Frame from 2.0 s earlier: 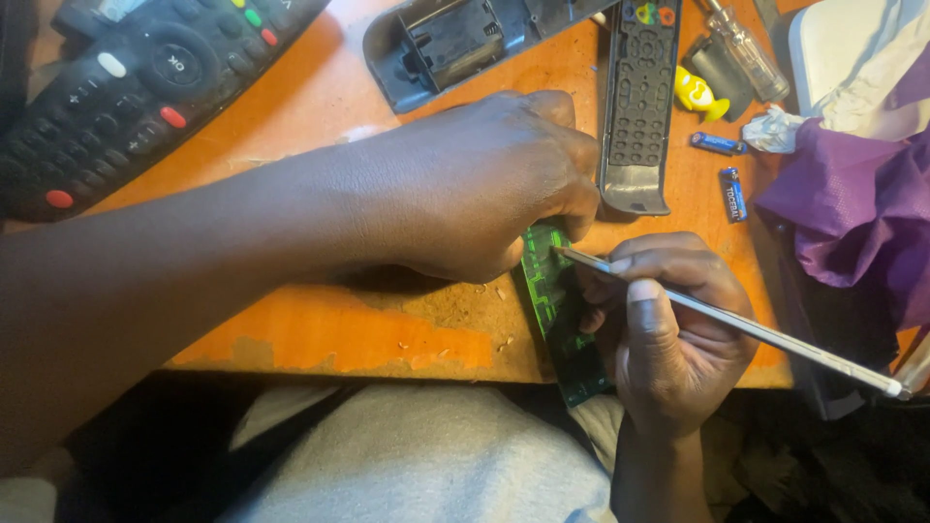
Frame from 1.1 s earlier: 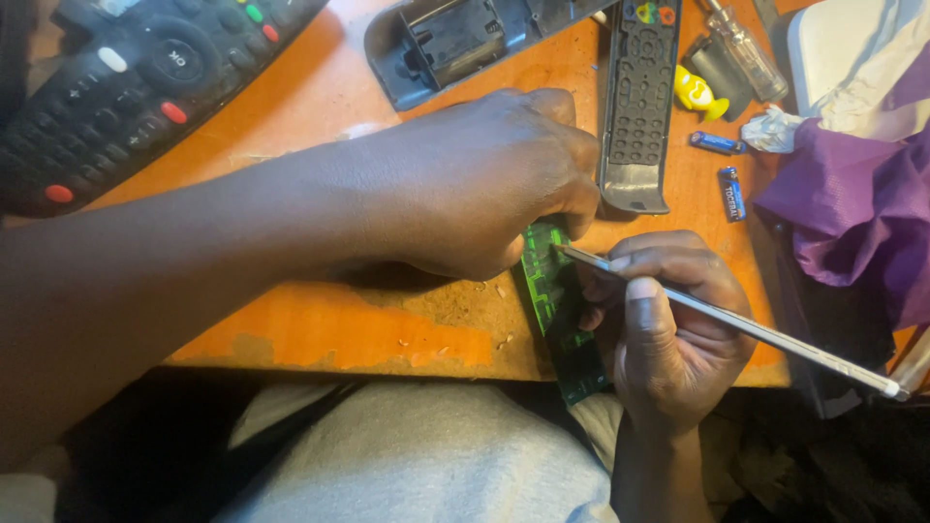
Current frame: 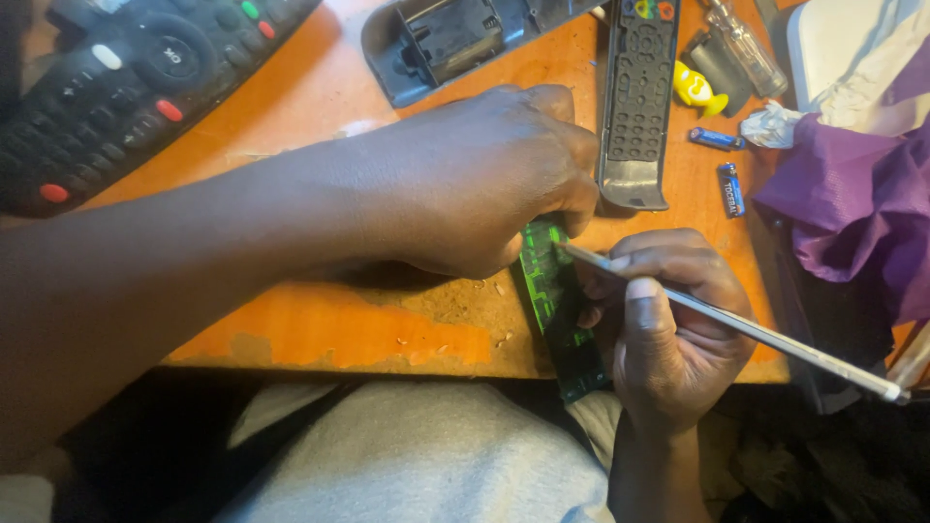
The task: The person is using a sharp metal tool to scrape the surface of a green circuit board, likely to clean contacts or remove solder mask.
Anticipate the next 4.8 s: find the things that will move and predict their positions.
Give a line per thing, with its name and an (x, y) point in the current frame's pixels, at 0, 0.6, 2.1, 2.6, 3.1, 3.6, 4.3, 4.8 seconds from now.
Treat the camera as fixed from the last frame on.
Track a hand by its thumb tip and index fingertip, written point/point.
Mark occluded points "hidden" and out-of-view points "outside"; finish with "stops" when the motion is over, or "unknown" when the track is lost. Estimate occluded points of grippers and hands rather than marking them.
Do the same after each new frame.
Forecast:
green circuit board: (557, 288) (557, 287) (556, 286) (537, 289) stops
silver and black striped pencil: (731, 320) (729, 318) (688, 355) (667, 384) (700, 349) stops
right hand: (642, 281)/(622, 274) (644, 284)/(628, 279) (629, 298)/(624, 288) (603, 344)/(587, 326) (632, 302)/(621, 288) stops

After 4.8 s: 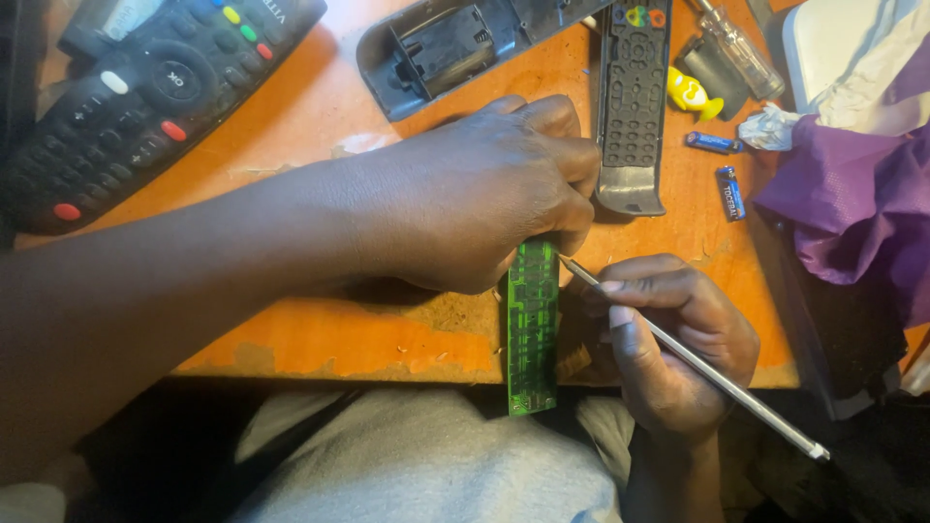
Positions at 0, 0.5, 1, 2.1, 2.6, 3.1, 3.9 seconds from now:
left hand: (513, 245)/(537, 256) (520, 243)/(541, 258) (514, 243)/(541, 257) (513, 242)/(541, 256) (518, 242)/(535, 259) (512, 238)/(544, 256) (513, 232)/(570, 241)

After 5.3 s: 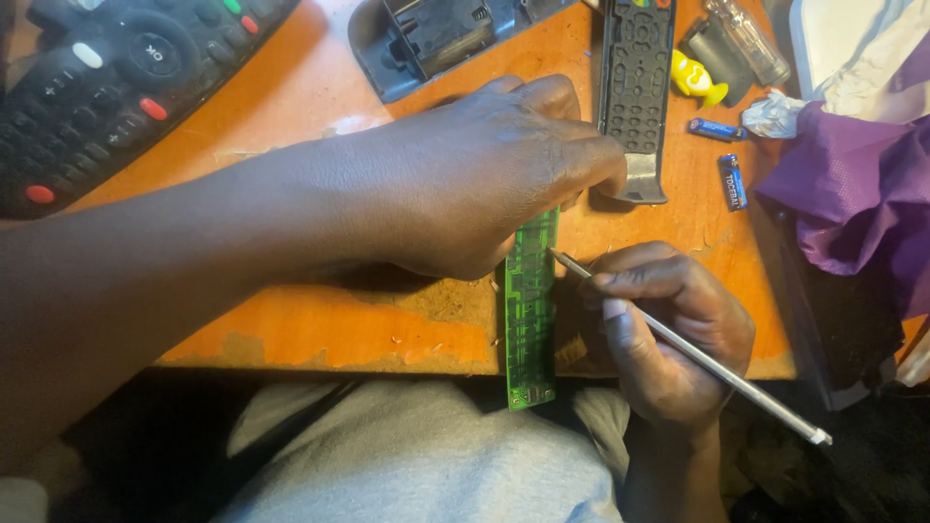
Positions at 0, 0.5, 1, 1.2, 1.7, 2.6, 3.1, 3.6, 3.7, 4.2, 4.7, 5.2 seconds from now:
green circuit board: (530, 282) (530, 282) (530, 282) (530, 282) (529, 282) (529, 284) (530, 280) (543, 277) (557, 270) (575, 250) (583, 222) (587, 223)
silver and black striped pencil: (689, 347) (690, 345) (689, 349) (691, 348) (691, 347) (692, 347) (694, 343) (742, 362) (742, 379) (700, 385) (684, 365) (677, 355)
left hand: (510, 212)/(602, 205) (511, 216)/(597, 207) (508, 212)/(598, 208) (506, 209)/(595, 208) (511, 218)/(597, 208) (508, 213)/(596, 207) (511, 207)/(602, 206) (513, 205)/(594, 205) (511, 205)/(582, 202) (513, 216)/(556, 196) (513, 228)/(552, 175) (525, 249)/(552, 174)
right hand: (613, 299)/(605, 293) (614, 293)/(607, 285) (613, 303)/(606, 297) (615, 303)/(605, 296) (614, 299)/(607, 292) (614, 302)/(608, 291) (618, 295)/(611, 285) (680, 314)/(678, 292) (676, 333)/(678, 307) (642, 334)/(663, 317) (622, 297)/(635, 291) (614, 292)/(622, 286)

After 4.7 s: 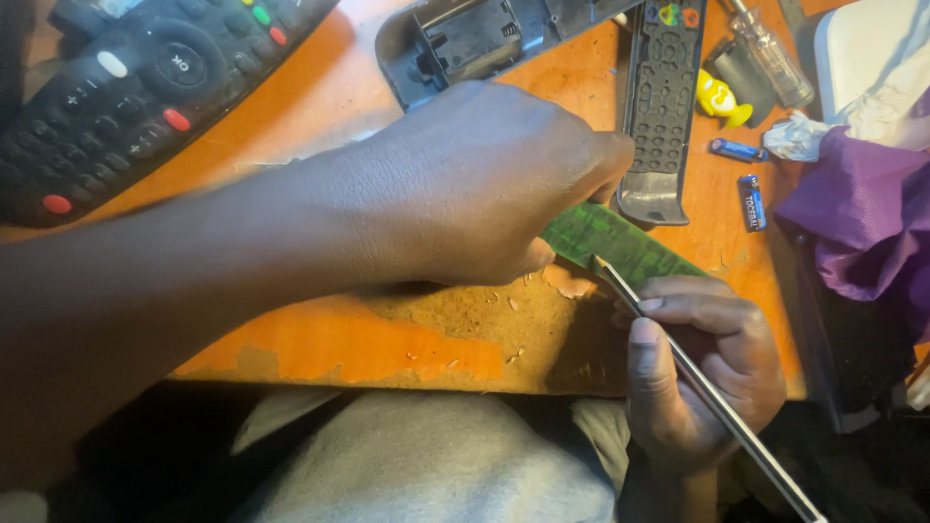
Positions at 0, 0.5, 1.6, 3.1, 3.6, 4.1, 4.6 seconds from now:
silver and black striped pencil: (711, 394) (702, 382) (693, 388) (688, 385) stops
left hand: (535, 246)/(578, 194) (546, 267)/(577, 192) (554, 267)/(576, 196) stops
right hand: (648, 322)/(659, 315) (639, 315)/(646, 308) (634, 319)/(637, 313) (630, 315)/(633, 311) (637, 311)/(643, 309) (629, 319)/(632, 311) (629, 315)/(632, 310)

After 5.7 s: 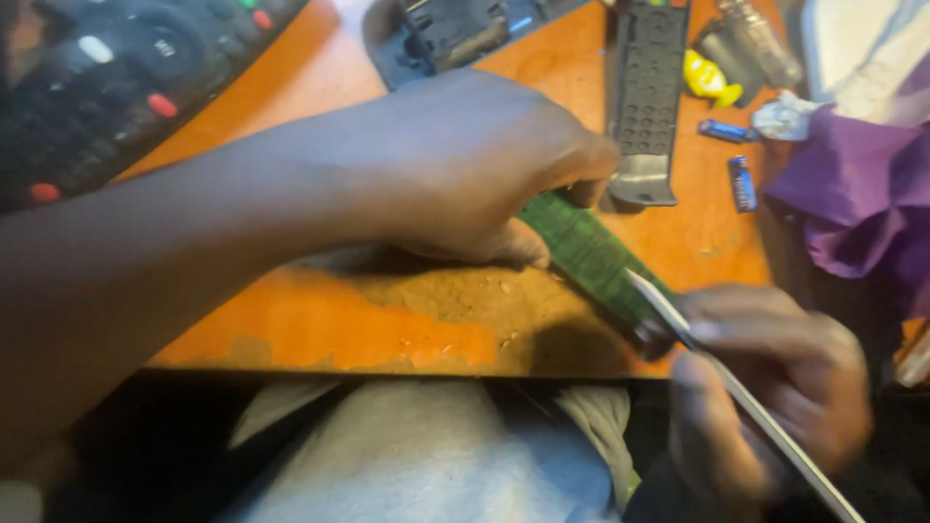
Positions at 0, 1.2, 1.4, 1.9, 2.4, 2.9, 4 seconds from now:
silver and black striped pencil: (751, 404) (687, 366) (689, 364) (693, 366) (695, 364) (691, 361) (698, 357)
right hand: (702, 365)/(719, 348) (608, 301)/(606, 300) (607, 298)/(606, 297) (610, 298)/(609, 297) (612, 298)/(609, 295) (606, 303)/(602, 298) (617, 293)/(612, 296)

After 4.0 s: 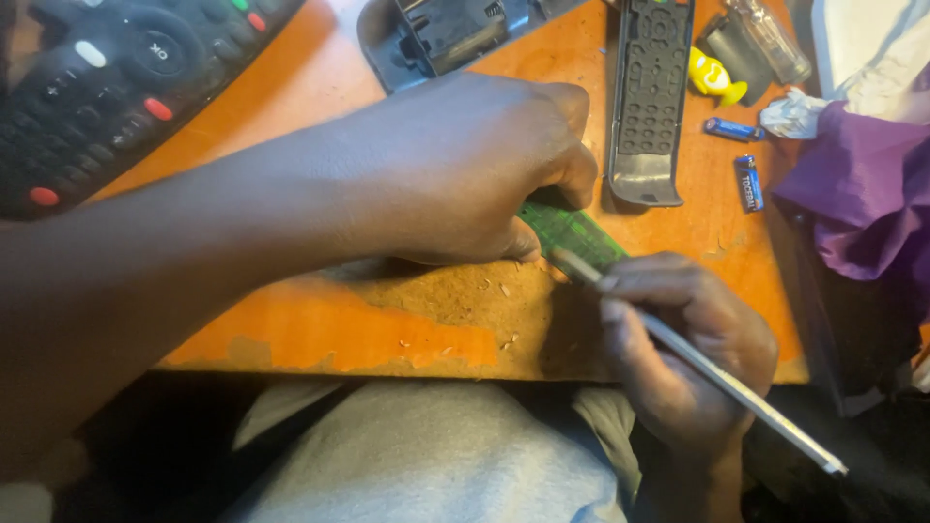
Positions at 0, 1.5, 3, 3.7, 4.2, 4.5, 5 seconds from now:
silver and black striped pencil: (697, 362) (702, 351) (714, 350) stops
right hand: (615, 296)/(611, 299) (623, 286)/(620, 278) stops

